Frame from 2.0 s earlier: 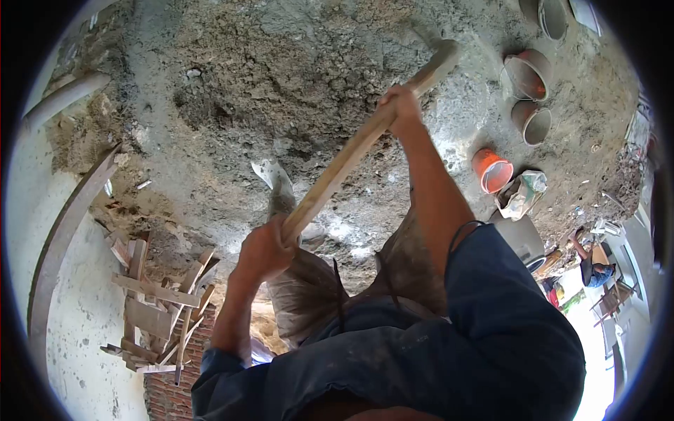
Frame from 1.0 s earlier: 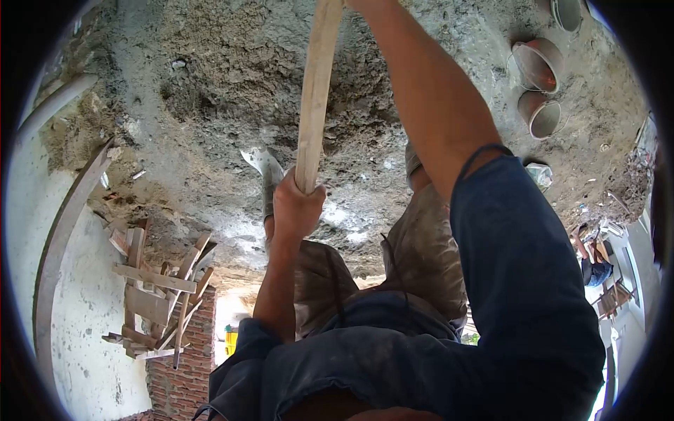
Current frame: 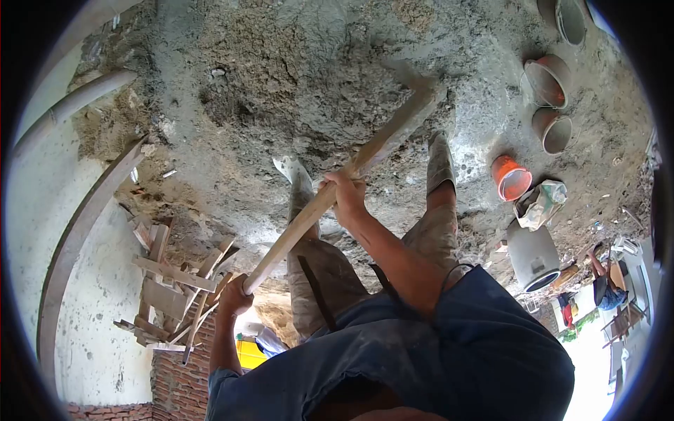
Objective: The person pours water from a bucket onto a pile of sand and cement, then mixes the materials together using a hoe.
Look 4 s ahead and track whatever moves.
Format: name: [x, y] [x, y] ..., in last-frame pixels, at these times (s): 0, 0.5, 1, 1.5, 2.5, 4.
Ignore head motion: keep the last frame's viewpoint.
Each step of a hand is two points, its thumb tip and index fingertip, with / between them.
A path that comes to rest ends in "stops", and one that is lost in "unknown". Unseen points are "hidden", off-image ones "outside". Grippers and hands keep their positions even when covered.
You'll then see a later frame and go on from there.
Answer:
wooden-handled hoe: [356, 168] [388, 96] [396, 93] [457, 81] [302, 69] [336, 157]
left hand: [252, 291]/[250, 283] [351, 243]/[346, 233] [338, 274]/[330, 260] [384, 153]/[381, 137] [334, 195]/[327, 195] [301, 318]/[300, 314]
right hand: [332, 168]/[334, 172] [377, 59]/[384, 61] [378, 96]/[381, 99] [476, 40]/[477, 43] [273, 28]/[279, 26] [310, 174]/[315, 173]

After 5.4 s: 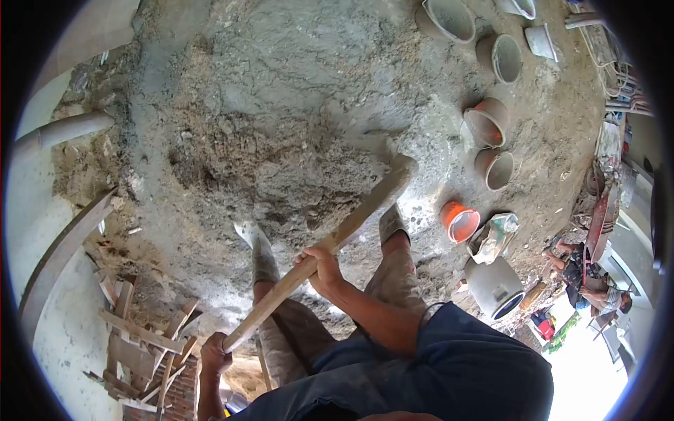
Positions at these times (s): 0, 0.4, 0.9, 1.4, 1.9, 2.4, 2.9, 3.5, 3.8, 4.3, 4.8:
wooden-handled hoe: [337, 238] [330, 176] [341, 208] [372, 197] [330, 265] [341, 166] [299, 286] [457, 246] [419, 220] [410, 198] [288, 80]
left hand: [230, 351]/[229, 343] [308, 338]/[303, 330] [308, 364]/[297, 353] [293, 278]/[290, 264] [249, 383]/[248, 380] [305, 272]/[299, 260] [208, 347]/[207, 340] [256, 230]/[288, 201] [304, 51]/[323, 68] outside unknown
right hand: [307, 246]/[308, 249] [312, 188]/[316, 191] [322, 220]/[324, 225] [383, 163]/[384, 167] [302, 268]/[305, 270] [341, 120]/[343, 124] [320, 246]/[321, 247] [479, 233]/[479, 234] [410, 217]/[409, 218] [386, 234]/[385, 232] [312, 180]/[313, 176]

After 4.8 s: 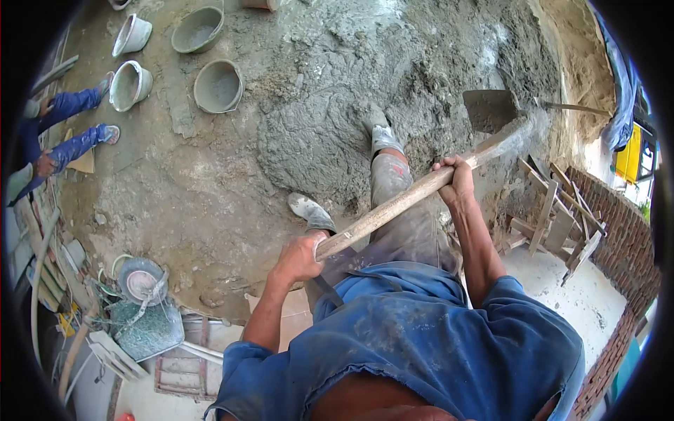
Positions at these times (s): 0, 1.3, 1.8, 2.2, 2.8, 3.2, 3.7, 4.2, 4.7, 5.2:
wooden-handled hoe: [430, 183] [453, 93] [383, 117] [410, 92] [365, 84] [367, 96] [347, 89] [378, 134] [334, 141] [334, 141]
left hand: [324, 256]/[327, 240] [418, 129]/[415, 122] [308, 213]/[308, 202] [381, 130]/[376, 122] [343, 162]/[338, 155] [323, 214]/[316, 203] [339, 147]/[328, 133] [311, 247]/[306, 236] [283, 227]/[285, 216] [286, 276]/[286, 270]
right hand: [448, 153]/[447, 155] [459, 78]/[458, 79] [379, 107]/[382, 109] [417, 71]/[418, 76] [365, 64]/[367, 68] [354, 90]/[363, 86] [345, 63]/[347, 67] [368, 122]/[368, 124] [339, 118]/[345, 120] [317, 144]/[319, 146]

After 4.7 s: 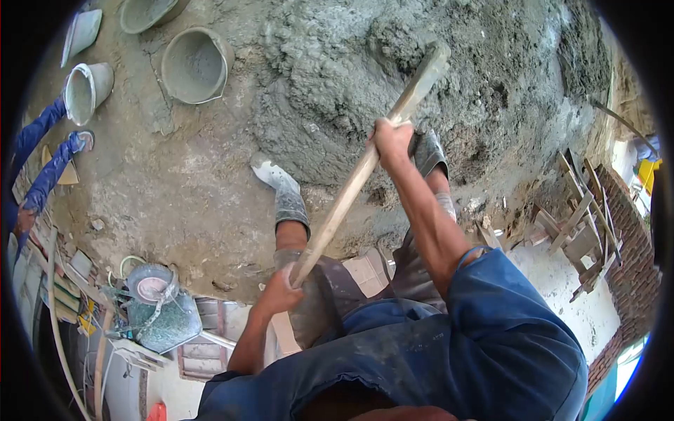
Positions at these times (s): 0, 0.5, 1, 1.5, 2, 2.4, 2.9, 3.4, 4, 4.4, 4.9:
wooden-handled hoe: [369, 160] [367, 154] [365, 116] [328, 111] [430, 142] [412, 129] [376, 190] [424, 150] [475, 107] [453, 95] [383, 165]
left hand: [302, 286]/[302, 264] [308, 332]/[308, 321] [354, 215]/[352, 200] [362, 270]/[347, 257] [371, 330]/[365, 314] [348, 259]/[347, 239] [283, 344]/[283, 335] unknown
right hand: [376, 118]/[383, 120] [342, 160]/[345, 163] [382, 28]/[386, 33] [302, 62]/[307, 60] [419, 143]/[421, 142] [419, 84]/[418, 89] [344, 193]/[347, 194] unknown

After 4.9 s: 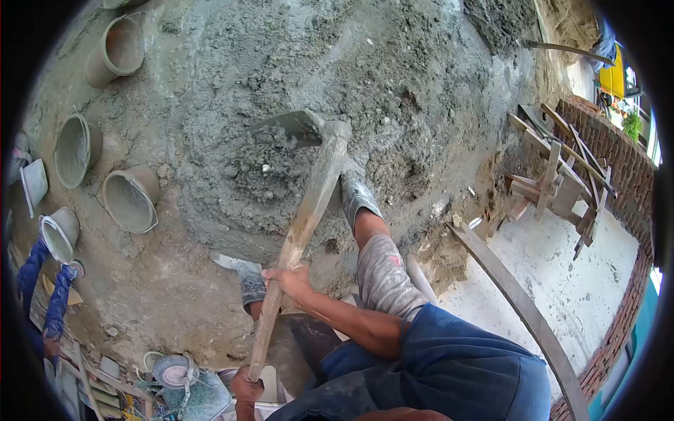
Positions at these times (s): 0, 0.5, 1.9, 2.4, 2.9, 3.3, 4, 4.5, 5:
wooden-handled hoe: [295, 244] [394, 120] [245, 181] [274, 211] [265, 245] [294, 274] [259, 260] [240, 252] [321, 153]
left hand: [258, 371]/[256, 364] [351, 195]/[349, 180] [282, 294]/[275, 287] [325, 391]/[316, 377] [252, 351]/[250, 337] [286, 408]/[283, 401] [288, 374]/[284, 362] [326, 364]/[319, 359] [296, 289]/[290, 271]
right hand: [269, 259]/[275, 260] [404, 80]/[417, 83] [214, 122]/[219, 125] [262, 226]/[266, 221] [260, 209]/[265, 206] [263, 294]/[266, 292] [243, 223]/[247, 224] [218, 218]/[228, 214] [324, 88]/[325, 91]

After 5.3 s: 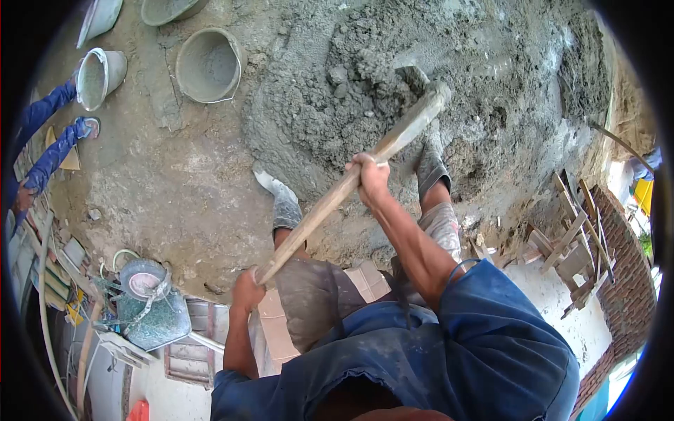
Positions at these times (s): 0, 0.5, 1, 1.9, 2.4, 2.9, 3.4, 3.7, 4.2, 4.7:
wooden-handled hoe: [350, 181] [354, 168] [397, 102] [339, 192] [358, 160] [361, 156] [392, 133] [331, 227] [395, 123] [384, 189]
left hand: [263, 281]/[263, 271] [319, 311]/[315, 303] [349, 222]/[341, 204] [254, 290]/[253, 277] [340, 301]/[332, 292] [377, 314]/[360, 301] [326, 261]/[327, 244] [240, 310]/[239, 298] [352, 268]/[346, 257] [359, 343]/[355, 276]
right hand: [357, 152]/[359, 154] [350, 138]/[353, 140] [397, 68]/[399, 71] [348, 157]/[363, 156] [350, 122]/[356, 122] [348, 119]/[353, 123] [399, 95]/[401, 99] [335, 202]/[337, 201] [391, 82]/[394, 83] [379, 103]/[380, 108]

